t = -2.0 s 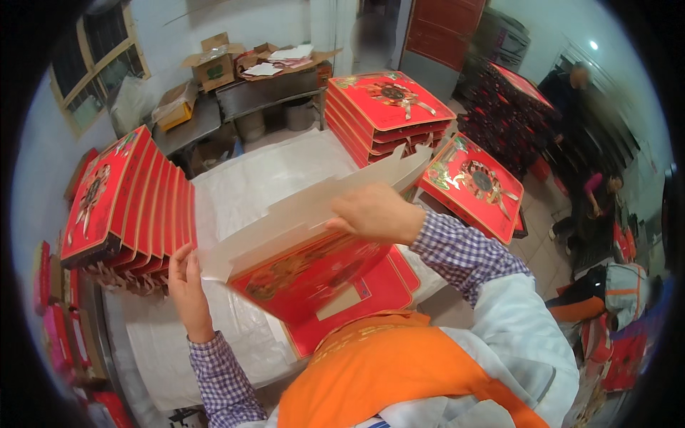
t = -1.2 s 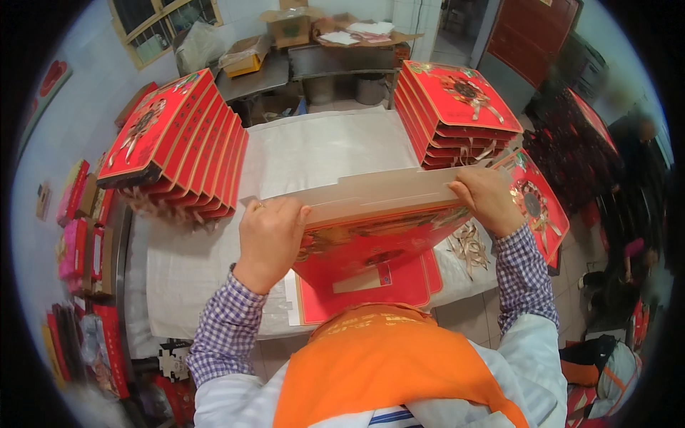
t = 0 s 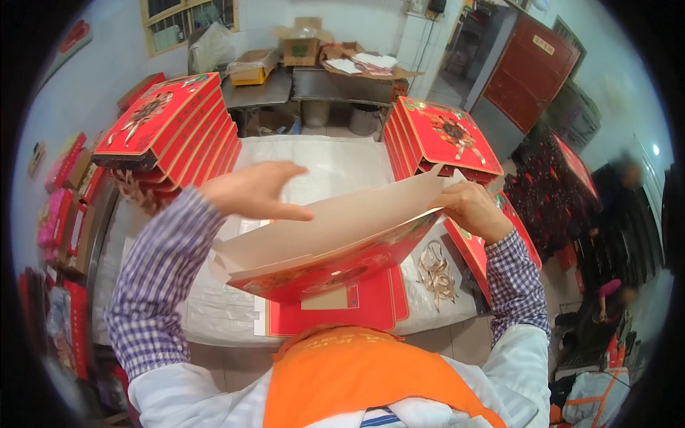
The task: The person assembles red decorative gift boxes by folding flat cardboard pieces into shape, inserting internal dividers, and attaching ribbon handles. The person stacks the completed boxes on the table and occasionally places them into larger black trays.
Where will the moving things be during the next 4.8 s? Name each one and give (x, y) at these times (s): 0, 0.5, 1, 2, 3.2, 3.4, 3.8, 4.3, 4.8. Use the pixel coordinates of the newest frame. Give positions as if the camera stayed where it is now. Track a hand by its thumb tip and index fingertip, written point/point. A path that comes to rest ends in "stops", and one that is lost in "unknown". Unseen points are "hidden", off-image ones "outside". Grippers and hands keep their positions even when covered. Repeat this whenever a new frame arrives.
red cardboard gift bag: (332, 251) (301, 201) (341, 209) (359, 243) (361, 241) (363, 240) (371, 240) stops
left hand: (305, 211)/(299, 181) (285, 158)/(283, 161) (328, 202)/(335, 193) (269, 233)/(274, 211) (322, 217)/(333, 207) (324, 223)/(337, 209) (348, 230)/(369, 213) (373, 228)/(385, 218) (398, 224)/(404, 217)
right hand: (440, 211)/(435, 206) (384, 135)/(370, 107) (394, 237)/(386, 214) (437, 227)/(439, 222) (397, 215)/(401, 209) (390, 231)/(391, 202) (384, 235)/(389, 218) (478, 216)/(486, 205) (464, 224)/(470, 217)

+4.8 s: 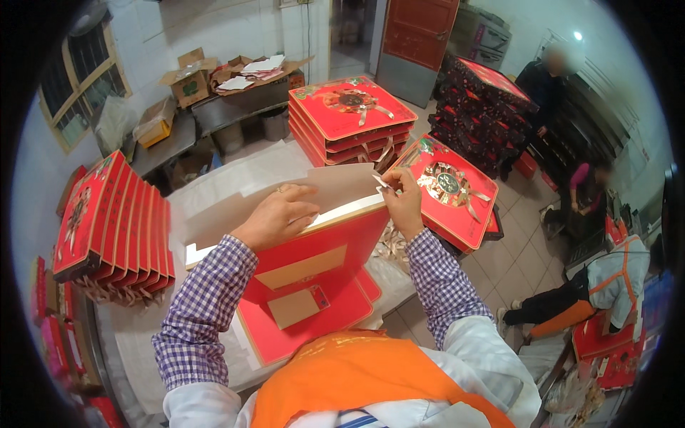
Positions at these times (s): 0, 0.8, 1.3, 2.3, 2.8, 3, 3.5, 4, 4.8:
red cardboard gift bag: (298, 246) (293, 246) (292, 243) (287, 245) (284, 246) (282, 249) (280, 245) (286, 246) (296, 249)
left hand: (309, 220)/(314, 211) (306, 213)/(308, 201) (304, 211)/(303, 199) (261, 206)/(256, 194) (190, 244)/(183, 238) (192, 246)/(188, 239) (198, 241)/(186, 221) (205, 242)/(207, 229) (194, 241)/(193, 233)
right hand: (384, 188)/(386, 179) (357, 180)/(360, 136) (375, 180)/(379, 168) (341, 216)/(313, 205) (335, 217)/(311, 206) (301, 217)/(282, 205) (288, 217)/(265, 194) (291, 201)/(275, 191) (387, 175)/(379, 164)

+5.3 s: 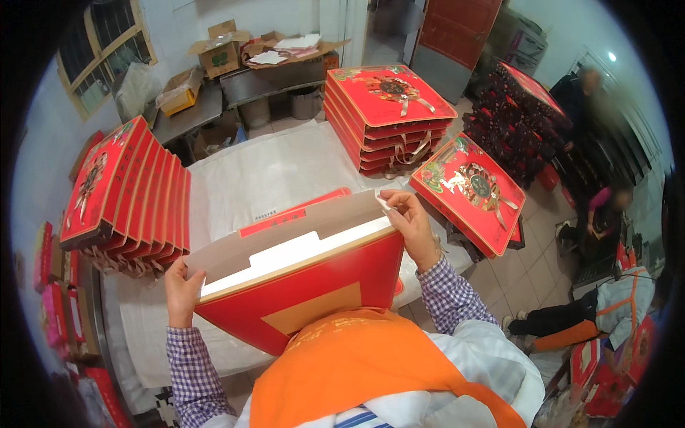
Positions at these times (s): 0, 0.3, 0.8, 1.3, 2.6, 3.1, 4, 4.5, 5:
red cardboard gift bag: (305, 280) (306, 277) (310, 278) (315, 285) (313, 293) (313, 298) (293, 282) stops
left hand: (202, 269)/(202, 259) (204, 267)/(204, 254) (210, 286)/(222, 272) (211, 290)/(224, 277) (250, 295)/(248, 276) (249, 294)/(245, 269) (218, 285)/(224, 263) (220, 298)/(223, 282) (223, 306)/(226, 286)
right hand: (392, 212)/(389, 203) (388, 206)/(383, 192) (394, 224)/(376, 216) (393, 240)/(366, 226) (378, 249)/(351, 235) (382, 252)/(355, 239) (387, 265)/(354, 226) (388, 266)/(357, 231) (388, 269)/(359, 232)

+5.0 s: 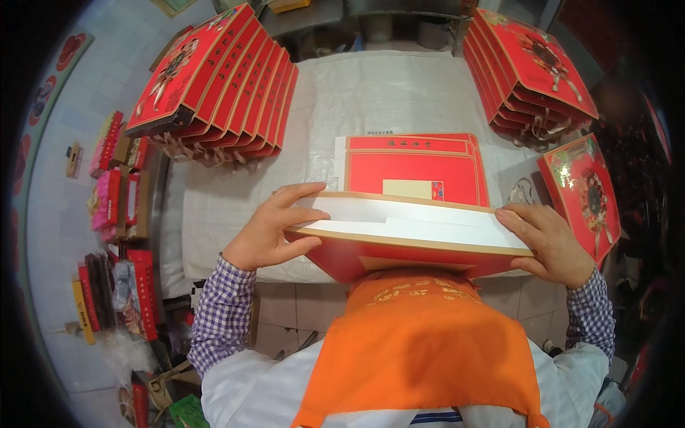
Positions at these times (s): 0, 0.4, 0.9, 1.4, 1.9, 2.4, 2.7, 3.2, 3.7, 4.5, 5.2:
red cardboard gift bag: (409, 246) (404, 234) (452, 103) (415, 138) (432, 173) (428, 171) (446, 165) (458, 181) (450, 174) (466, 170) (499, 192)
gold ribbon handle: hidden hidden hidden hidden hidden (518, 205) (514, 199) (495, 187) (457, 143) (452, 117) (481, 165)
left hand: (313, 242)/(324, 217) (298, 230)/(275, 162) (276, 197)/(257, 178) (295, 207)/(288, 176) (332, 199)/(329, 192) (361, 163)/(356, 157) (411, 149)/(402, 149) (418, 155)/(414, 149) (419, 126)/(416, 119) (445, 127)/(439, 110) (486, 125)/(483, 123)
right hand: (514, 266)/(505, 212) (512, 259)/(516, 198) (593, 179)/(591, 151) (515, 214)/(498, 206) (460, 237)/(461, 239) (518, 200)/(517, 201) (522, 192)/(526, 193) (496, 184)/(491, 182) (462, 141)/(457, 132) (458, 119)/(460, 115) (495, 130)/(500, 128)

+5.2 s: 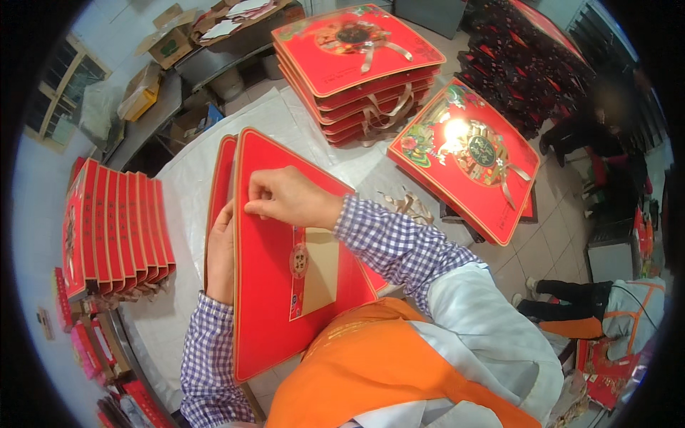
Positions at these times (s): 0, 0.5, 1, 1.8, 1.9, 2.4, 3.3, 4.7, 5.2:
red cardboard gift bag: (291, 257) (279, 261) (287, 252) (275, 254) (273, 254) (248, 268) (233, 277) (247, 265) (255, 261)
gold ribbon handle: (260, 245) (295, 262) (298, 243) (355, 204) (362, 207) (287, 246) (241, 238) (256, 227) (272, 223)
left hand: (238, 212)/(247, 201) (239, 201)/(245, 207) (253, 203)/(266, 197) (219, 291)/(221, 298) (217, 290)/(221, 295) (218, 316)/(222, 310) (231, 328)/(225, 310) (246, 293)/(248, 288) (244, 295)/(251, 291)
right hand: (250, 209)/(258, 199) (262, 197)/(234, 169) (295, 200)/(297, 201) (488, 213)/(480, 214) (491, 215)/(482, 215) (421, 219)/(413, 227) (244, 308)/(246, 303) (260, 282)/(246, 279) (268, 277)/(251, 250)

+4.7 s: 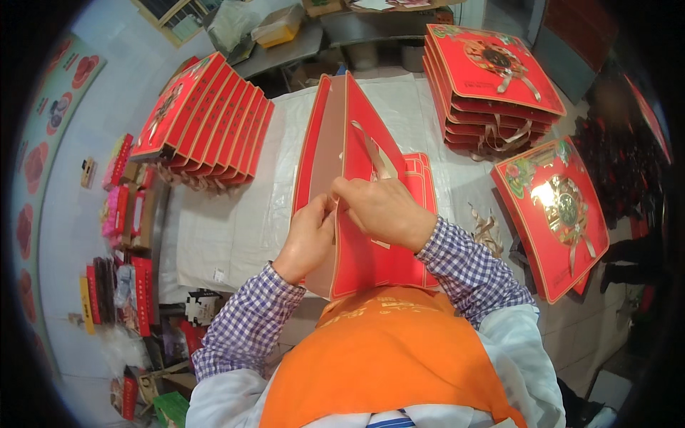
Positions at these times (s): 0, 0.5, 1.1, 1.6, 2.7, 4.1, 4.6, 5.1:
red cardboard gift bag: (351, 187) (361, 186) (373, 185) (339, 182) (344, 212) (308, 215) stops
gold ribbon handle: (377, 160) (393, 163) (397, 175) (308, 212) hidden hidden hidden hidden
gold ribbon handle: hidden hidden hidden hidden (463, 242) (316, 174) (311, 162) hidden
left hand: (334, 212)/(337, 210) (335, 211)/(342, 210) (314, 201)/(320, 198) (258, 190)/(260, 183) (313, 162)/(322, 161) (287, 175)/(297, 166) (295, 178)/(305, 159) (304, 180)/(313, 157)
right hand: (357, 205)/(347, 196) (364, 206)/(364, 175) (379, 211)/(373, 200) (466, 232)/(467, 234) (457, 249)/(460, 252) (318, 176)/(324, 173) (313, 164)/(323, 161) (323, 165)/(327, 160)

